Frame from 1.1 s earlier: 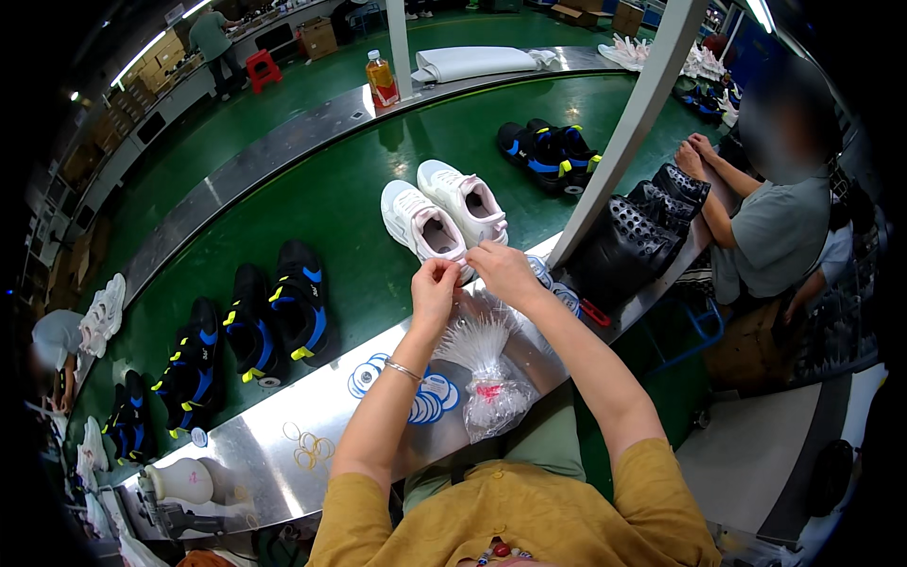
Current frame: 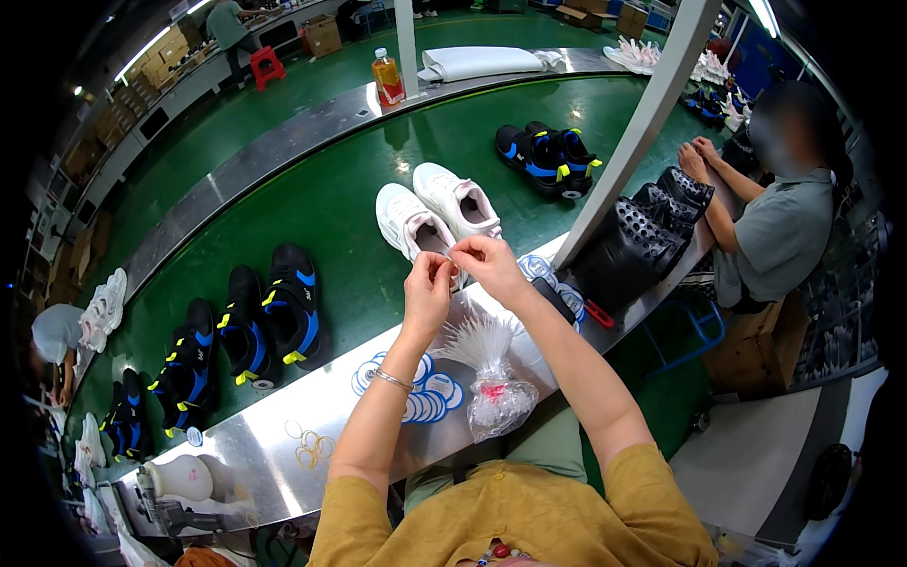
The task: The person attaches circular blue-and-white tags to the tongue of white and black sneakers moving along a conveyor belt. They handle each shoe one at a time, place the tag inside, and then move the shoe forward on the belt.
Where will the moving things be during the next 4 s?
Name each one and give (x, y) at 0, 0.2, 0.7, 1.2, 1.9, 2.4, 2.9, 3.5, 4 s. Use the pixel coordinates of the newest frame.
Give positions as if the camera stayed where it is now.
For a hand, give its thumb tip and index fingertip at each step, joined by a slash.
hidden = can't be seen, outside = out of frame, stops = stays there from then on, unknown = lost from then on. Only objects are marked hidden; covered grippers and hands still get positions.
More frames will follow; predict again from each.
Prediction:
white sneaker with pink lining: (412, 225) (412, 225) (412, 225) (412, 225) (412, 225) (412, 225) (374, 245) stops
white sneaker with pink lining: (458, 203) (458, 203) (458, 203) (458, 203) (458, 203) (458, 203) (417, 226) (416, 234) (416, 234)
round blue-and-white tag: (456, 279) (457, 279) (439, 281) hidden hidden hidden hidden (387, 296) (387, 296)
left hand: (449, 263)/(448, 266) (447, 264)/(447, 267) (428, 270)/(431, 268) (420, 281)/(418, 254) (416, 289)/(413, 258) (412, 286)/(405, 256) (400, 289)/(398, 265) (418, 339)/(415, 320) (521, 401)/(509, 367)
right hand: (453, 256)/(450, 253) (452, 255)/(447, 253) (440, 262)/(438, 260) (423, 275)/(425, 270) (417, 283)/(421, 278) (414, 287)/(418, 284) (443, 254)/(443, 238) (468, 325)/(475, 319) (498, 302)/(499, 303)

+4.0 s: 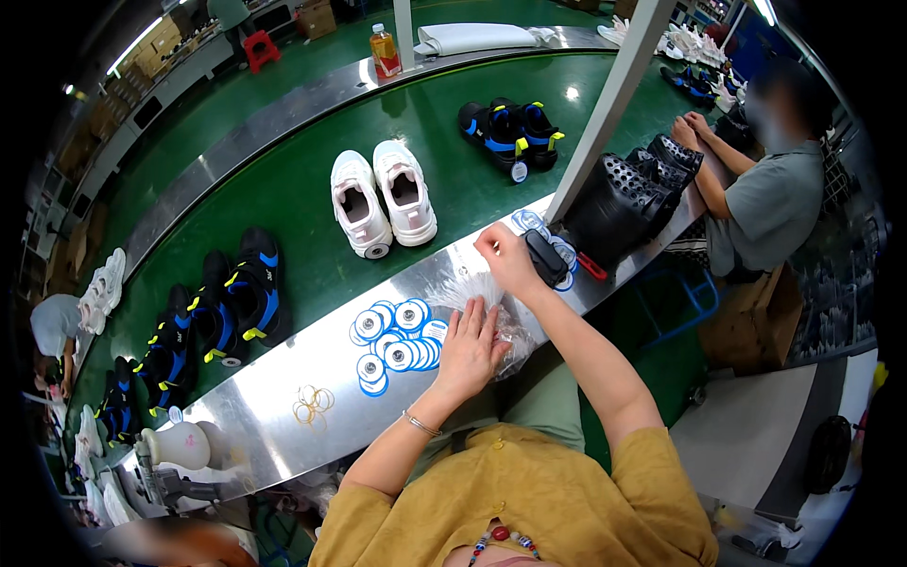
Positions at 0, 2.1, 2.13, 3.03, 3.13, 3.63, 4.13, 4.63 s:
round blue-and-white tag: hidden (456, 301) (453, 300) (532, 335) (541, 333) (588, 280) (583, 275) (583, 253)
left hand: (506, 345)/(493, 309) (447, 287)/(447, 289) (445, 287)/(447, 291) (528, 330)/(525, 335) (532, 336)/(529, 339) (526, 389)/(513, 394) (534, 390)/(546, 363) (522, 357)/(538, 329)
right hand: (481, 244)/(482, 245) (461, 282)/(463, 279) (462, 283)/(464, 280) (548, 340)/(549, 335) (563, 330)/(565, 327) (592, 281)/(592, 281) (587, 279)/(588, 278) (585, 259)/(586, 258)

